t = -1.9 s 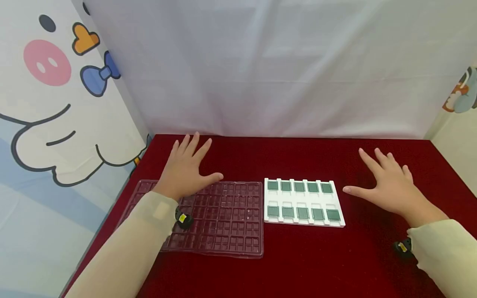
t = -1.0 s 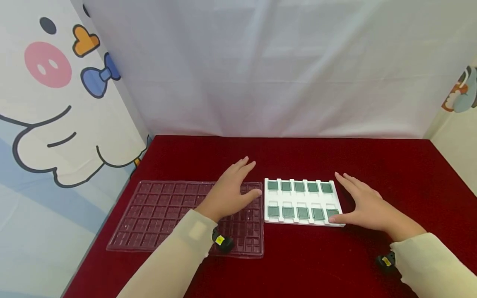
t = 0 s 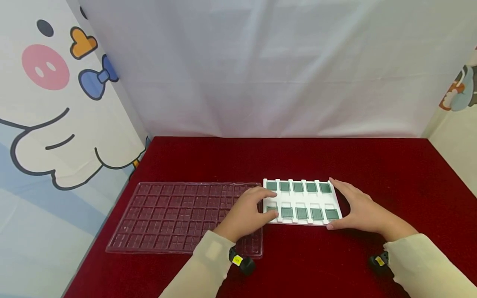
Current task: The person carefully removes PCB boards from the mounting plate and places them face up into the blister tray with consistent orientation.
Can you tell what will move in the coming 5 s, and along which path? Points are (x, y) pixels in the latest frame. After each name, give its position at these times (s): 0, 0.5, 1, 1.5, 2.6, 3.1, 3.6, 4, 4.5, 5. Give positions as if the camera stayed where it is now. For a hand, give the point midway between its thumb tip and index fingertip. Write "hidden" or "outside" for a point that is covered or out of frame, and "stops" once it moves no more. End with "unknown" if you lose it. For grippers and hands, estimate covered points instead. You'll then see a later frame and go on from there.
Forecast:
small green square PCB: (272, 211) (272, 211) (272, 211) (271, 212) (272, 214) (272, 213) (272, 212) (266, 211) (258, 206) (254, 194)
left hand: (272, 201) (273, 205) (272, 209) (271, 209) (270, 210) (270, 209) (270, 209) (264, 208) (256, 203) (253, 192)

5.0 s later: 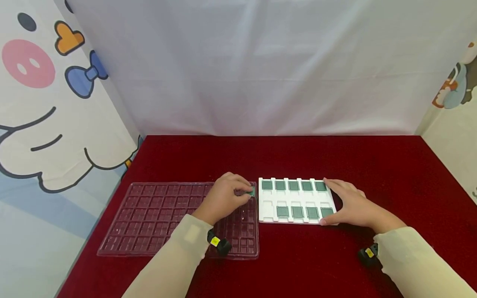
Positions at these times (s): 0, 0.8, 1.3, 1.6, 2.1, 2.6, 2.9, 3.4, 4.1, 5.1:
left hand: (248, 191) (249, 188) (248, 188) (247, 188) (247, 188) (249, 187) (254, 184) (268, 190) (280, 200) (282, 207)

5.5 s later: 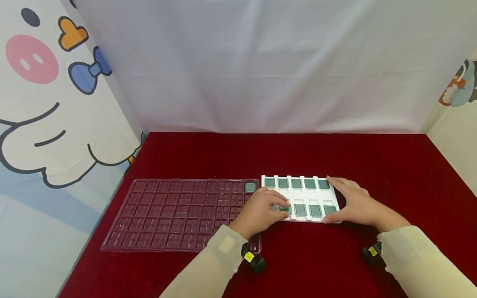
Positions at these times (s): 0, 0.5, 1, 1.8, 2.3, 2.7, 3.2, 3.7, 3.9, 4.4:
small green square PCB: (285, 209) (284, 210) (285, 210) (283, 208) (278, 206) (268, 204) (256, 199) (251, 195) (248, 193) (244, 190)
left hand: (284, 207) (284, 207) (283, 208) (282, 205) (275, 203) (266, 201) (255, 197) (250, 193) (248, 192) (244, 188)

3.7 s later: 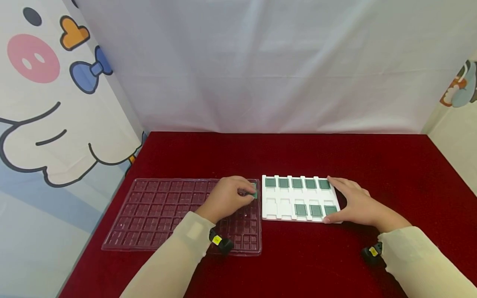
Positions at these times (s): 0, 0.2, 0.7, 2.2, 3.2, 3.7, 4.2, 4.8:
small green square PCB: (252, 195) (249, 193) (245, 190) (238, 187) stops
left hand: (251, 193) (249, 192) (244, 188) (238, 185) (237, 185) (238, 185) (246, 188) (267, 196)

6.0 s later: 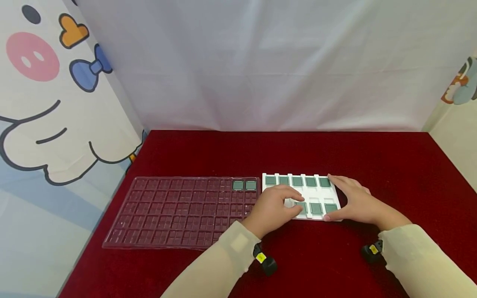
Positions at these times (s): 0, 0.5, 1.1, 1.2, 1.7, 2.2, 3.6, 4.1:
small green square PCB: (301, 207) (301, 207) (301, 207) (301, 207) (300, 207) (299, 208) (298, 205) (289, 198)
left hand: (296, 200) (296, 201) (300, 205) (299, 205) (298, 205) (298, 206) (296, 202) (286, 197)

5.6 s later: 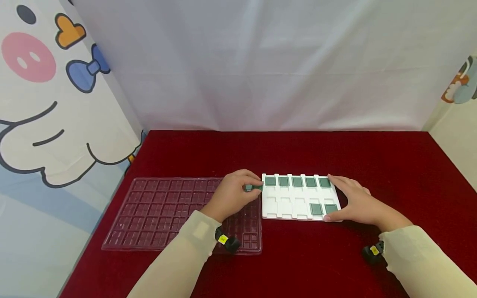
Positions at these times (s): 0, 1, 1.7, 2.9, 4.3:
small green square PCB: (258, 187) (238, 183) (230, 184) (226, 187) (225, 187)
left hand: (257, 186) (238, 181) (233, 181) (229, 184) (234, 185)

